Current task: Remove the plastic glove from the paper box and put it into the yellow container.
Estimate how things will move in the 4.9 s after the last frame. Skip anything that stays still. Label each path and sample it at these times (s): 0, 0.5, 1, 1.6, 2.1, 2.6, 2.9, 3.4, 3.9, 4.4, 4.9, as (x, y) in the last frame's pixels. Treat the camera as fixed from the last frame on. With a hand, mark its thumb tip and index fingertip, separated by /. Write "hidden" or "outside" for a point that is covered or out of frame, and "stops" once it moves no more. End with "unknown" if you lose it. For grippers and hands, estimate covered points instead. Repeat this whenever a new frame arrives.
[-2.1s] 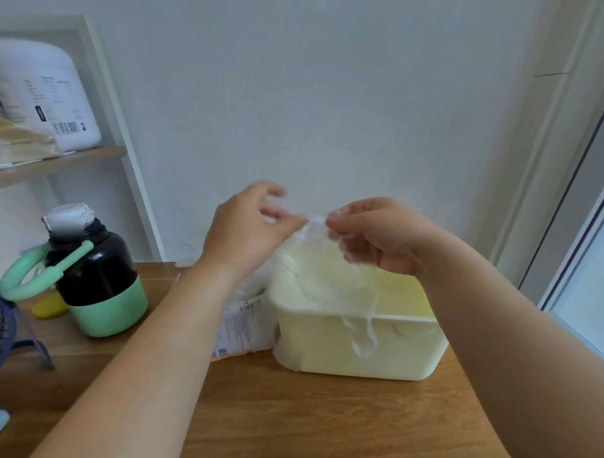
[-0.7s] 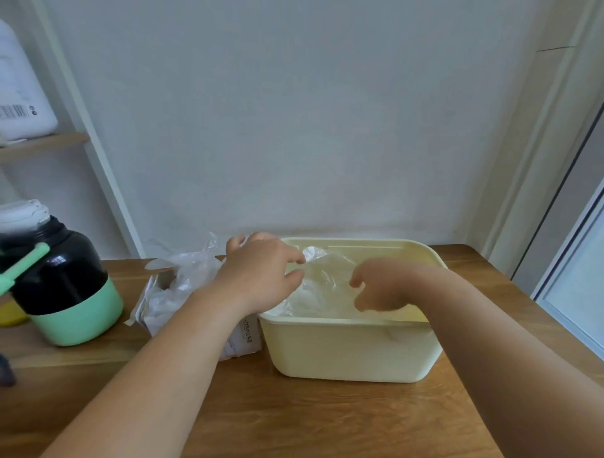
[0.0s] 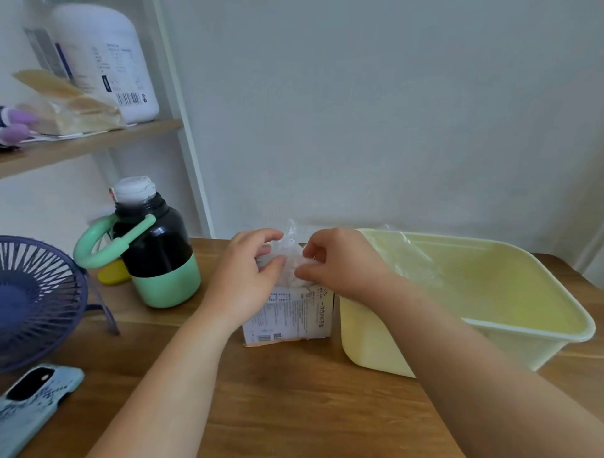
clear plastic glove: (291, 257) (297, 254) (304, 246) (397, 191) (406, 263) (389, 249) (377, 259) (394, 268) (408, 275) (379, 286) (379, 286)
left hand: (282, 252)/(286, 227) (293, 263)/(282, 232) (299, 263)/(286, 242) (385, 198)/(373, 182) (389, 198)/(389, 206) (373, 174)/(374, 181) (356, 183)/(358, 191) (402, 166)/(402, 151) (431, 315)/(409, 277) (402, 230)/(403, 220) (295, 241)/(301, 220)
right hand: (297, 264)/(301, 252) (313, 232)/(310, 248) (327, 217)/(319, 231) (406, 198)/(396, 193) (572, 119)/(456, 171) (439, 230)/(443, 209) (450, 234)/(430, 235) (466, 257)/(467, 257) (462, 263)/(451, 245) (444, 303)/(439, 280) (315, 240)/(316, 222)

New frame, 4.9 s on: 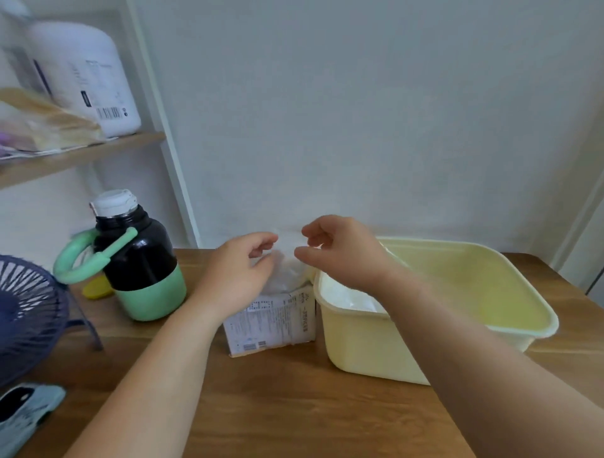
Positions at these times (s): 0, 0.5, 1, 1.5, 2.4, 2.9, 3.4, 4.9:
clear plastic glove: hidden (274, 265) (279, 264) (314, 227) (352, 206) (396, 228) (394, 250) (395, 290)
left hand: (275, 250)/(281, 228) (253, 257)/(270, 237) (254, 253)/(277, 251) (288, 265)/(284, 258) (309, 184)/(313, 182) (405, 209)/(385, 186) (399, 226)/(381, 213) (382, 303)/(378, 274)
right hand: (293, 248)/(295, 230) (283, 253)/(299, 272) (302, 233)/(299, 248) (363, 208)/(362, 204) (406, 196)/(397, 206) (411, 148)/(429, 145) (369, 201)/(370, 167) (440, 333)/(412, 298)

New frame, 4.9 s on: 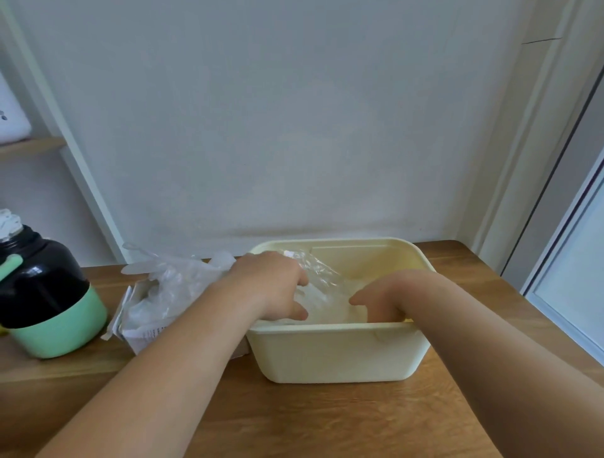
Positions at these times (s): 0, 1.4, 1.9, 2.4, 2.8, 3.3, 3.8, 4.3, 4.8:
clear plastic glove: hidden (192, 285) (201, 261) (226, 218) (257, 221) (224, 239) (248, 287) (263, 246) (281, 247)
left hand: (309, 309)/(308, 278) (168, 266)/(182, 248) (199, 278)/(209, 254) (211, 224)/(211, 209) (146, 206)/(231, 219) (167, 189)/(168, 192) (284, 263)/(286, 233) (248, 239)/(215, 201) (248, 217)/(232, 225)
right hand: (368, 331)/(346, 297) (195, 266)/(217, 280) (216, 220)/(209, 236) (254, 178)/(268, 187) (287, 225)/(291, 203) (297, 208)/(292, 212) (233, 214)/(237, 200) (279, 202)/(278, 172) (309, 228)/(328, 205)

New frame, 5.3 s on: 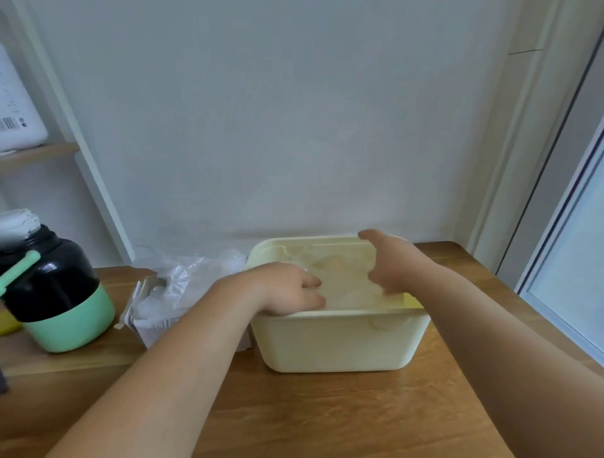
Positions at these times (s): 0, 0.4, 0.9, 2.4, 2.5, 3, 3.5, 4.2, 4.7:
clear plastic glove: (335, 274) (338, 290) (293, 292) hidden hidden hidden hidden hidden hidden
clear plastic glove: hidden hidden hidden (222, 262) (225, 263) (270, 211) (307, 240) (269, 242) (278, 238)
left hand: (327, 296)/(323, 276) (310, 313)/(329, 303) (238, 225)/(249, 216) (239, 283)/(224, 258) (234, 286)/(221, 255) (221, 240)/(222, 231) (279, 237)/(282, 228) (233, 200)/(248, 179) (221, 198)/(259, 206)
right hand: (381, 269)/(356, 231) (370, 304)/(377, 298) (275, 243)/(276, 245) (242, 224)/(237, 247) (245, 220)/(242, 242) (302, 182)/(299, 176) (334, 208)/(322, 198) (220, 202)/(218, 226) (294, 214)/(286, 193)

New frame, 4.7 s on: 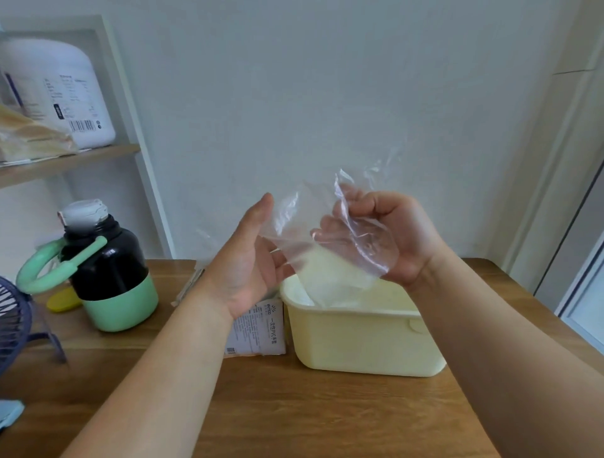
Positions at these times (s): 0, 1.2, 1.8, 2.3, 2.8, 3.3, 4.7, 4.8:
clear plastic glove: (330, 236) (369, 261) (343, 238) (376, 285) (357, 291) (357, 291) hidden hidden
left hand: (286, 195)/(308, 207) (373, 236)/(366, 237) (333, 200)/(323, 177) (336, 296)/(357, 282) (351, 285)/(359, 279) (248, 238)/(257, 227) (251, 271)/(257, 260) (250, 266)/(253, 258)
right hand: (347, 214)/(342, 194) (379, 204)/(372, 214) (371, 249)/(374, 247) (423, 278)/(411, 253) (371, 301)/(368, 291) (279, 243)/(278, 243) (246, 272)/(257, 253) (249, 271)/(255, 253)

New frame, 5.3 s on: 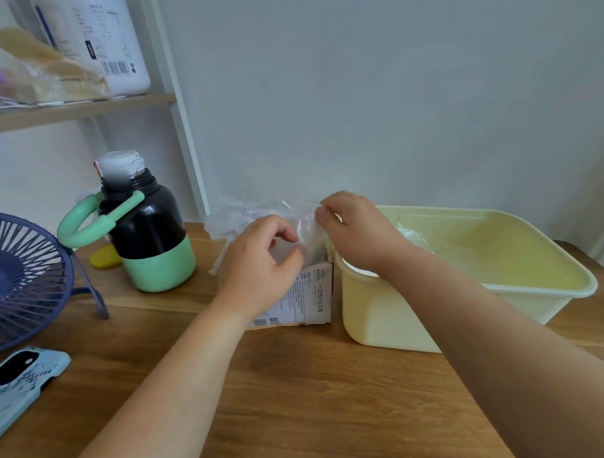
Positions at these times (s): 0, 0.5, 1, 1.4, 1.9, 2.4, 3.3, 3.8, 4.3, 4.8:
clear plastic glove: (302, 227) (307, 212) (376, 160) (448, 193) (417, 215) (435, 252) (395, 255) hidden hidden hidden
clear plastic glove: hidden hidden hidden hidden hidden hidden hidden (297, 242) (301, 222) (352, 151)
left hand: (304, 244)/(299, 239) (317, 245)/(301, 228) (331, 176)/(322, 151) (453, 181)/(365, 117) (365, 178)/(354, 186) (427, 276)/(431, 264) (317, 190)/(325, 184) (297, 247)/(302, 238) (284, 200)/(284, 220) (328, 124)/(324, 143)
right hand: (316, 204)/(327, 230) (340, 193)/(339, 201) (402, 143)/(405, 153) (429, 131)/(416, 151) (454, 188)/(463, 173) (466, 254)/(446, 223) (374, 195)/(367, 195) (291, 242)/(297, 235) (318, 197)/(314, 203) (383, 142)/(370, 135)

